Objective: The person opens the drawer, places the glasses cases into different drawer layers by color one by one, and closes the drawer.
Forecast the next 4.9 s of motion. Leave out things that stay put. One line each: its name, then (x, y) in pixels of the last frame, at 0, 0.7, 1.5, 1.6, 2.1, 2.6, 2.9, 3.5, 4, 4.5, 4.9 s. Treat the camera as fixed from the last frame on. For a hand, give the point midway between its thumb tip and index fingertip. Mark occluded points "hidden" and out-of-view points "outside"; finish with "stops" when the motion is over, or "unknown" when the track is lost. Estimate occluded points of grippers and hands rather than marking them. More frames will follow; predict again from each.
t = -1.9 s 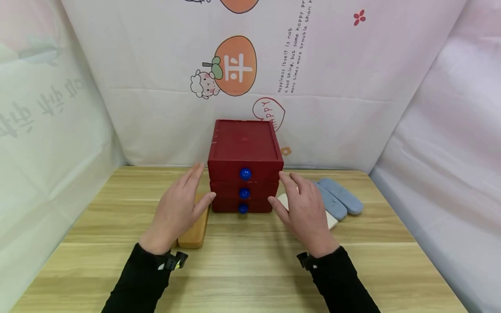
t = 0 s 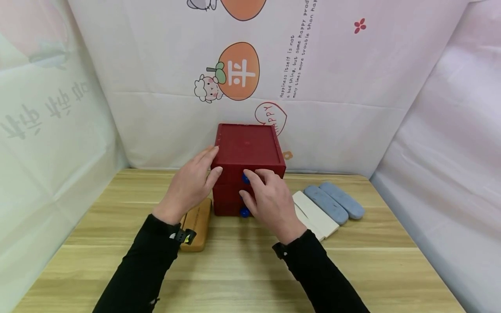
red plastic drawer with blue knob: (247, 173) (247, 173) (247, 174) (247, 174) (247, 175) (248, 175) (248, 176) (249, 181) (249, 186) (250, 190) (249, 195)
right hand: (248, 182) (245, 180) (247, 180) (247, 179) (248, 181) (248, 184) (249, 187) (249, 194) (250, 200) (251, 206) (250, 215)

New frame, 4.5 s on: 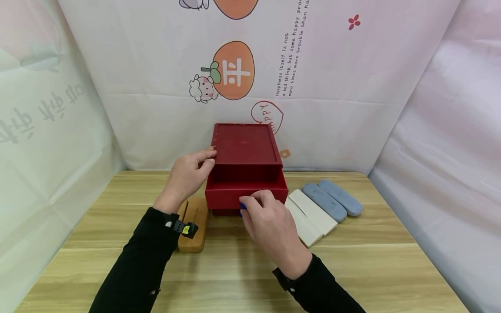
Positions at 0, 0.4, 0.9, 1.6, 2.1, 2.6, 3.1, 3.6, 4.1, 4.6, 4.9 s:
red plastic drawer with blue knob: (246, 190) (246, 194) (246, 199) (247, 205) (247, 209) stops
right hand: (247, 206) (247, 214) (247, 223) (247, 233) (248, 238) (247, 241) (253, 234) (314, 182) (318, 177) (313, 182) (310, 187)

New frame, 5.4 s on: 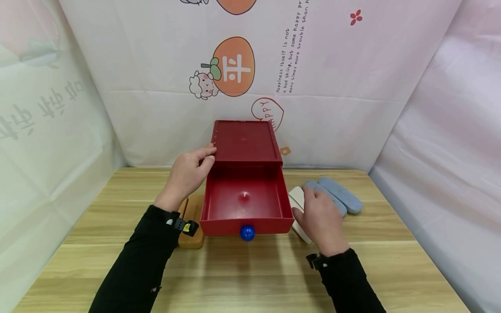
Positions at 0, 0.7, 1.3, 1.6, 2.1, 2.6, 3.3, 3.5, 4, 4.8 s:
white glasses case: (297, 225) (297, 214) stops
right hand: (304, 199) (302, 213) (303, 217) (301, 218) (301, 220) stops

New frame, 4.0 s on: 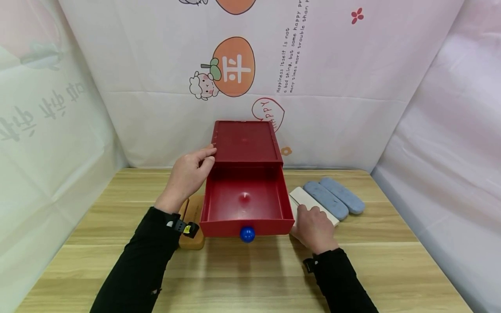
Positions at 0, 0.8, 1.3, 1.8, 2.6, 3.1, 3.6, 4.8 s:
white glasses case: (295, 216) (295, 216) (295, 216) (295, 215) (294, 215) (295, 216) (296, 215) (307, 175)
right hand: (301, 222) (300, 223) (300, 224) (301, 225) (299, 226) (299, 226) (297, 221) (317, 186)

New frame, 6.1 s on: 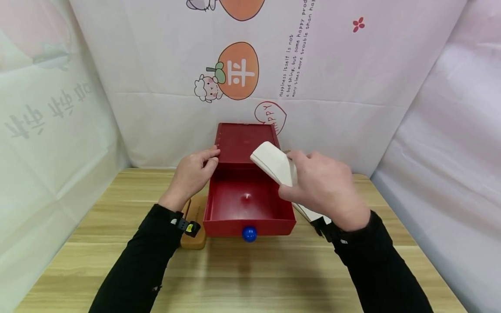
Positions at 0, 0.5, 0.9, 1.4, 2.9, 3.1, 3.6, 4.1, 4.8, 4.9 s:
white glasses case: (279, 167) (257, 177) (247, 184) (244, 186) (240, 189) stops
right hand: (292, 173) (270, 182) (261, 189) (257, 190) (254, 199) (253, 200) (250, 201) stops

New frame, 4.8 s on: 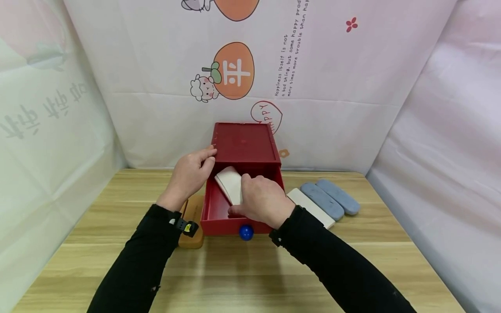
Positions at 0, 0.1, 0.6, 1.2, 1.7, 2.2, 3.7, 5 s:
white glasses case: (233, 188) (234, 188) (233, 188) (234, 190) (232, 191) (229, 192) (224, 191) (222, 192)
right hand: (243, 201) (243, 201) (242, 202) (248, 199) (246, 200) (242, 199) (238, 196) (235, 195)

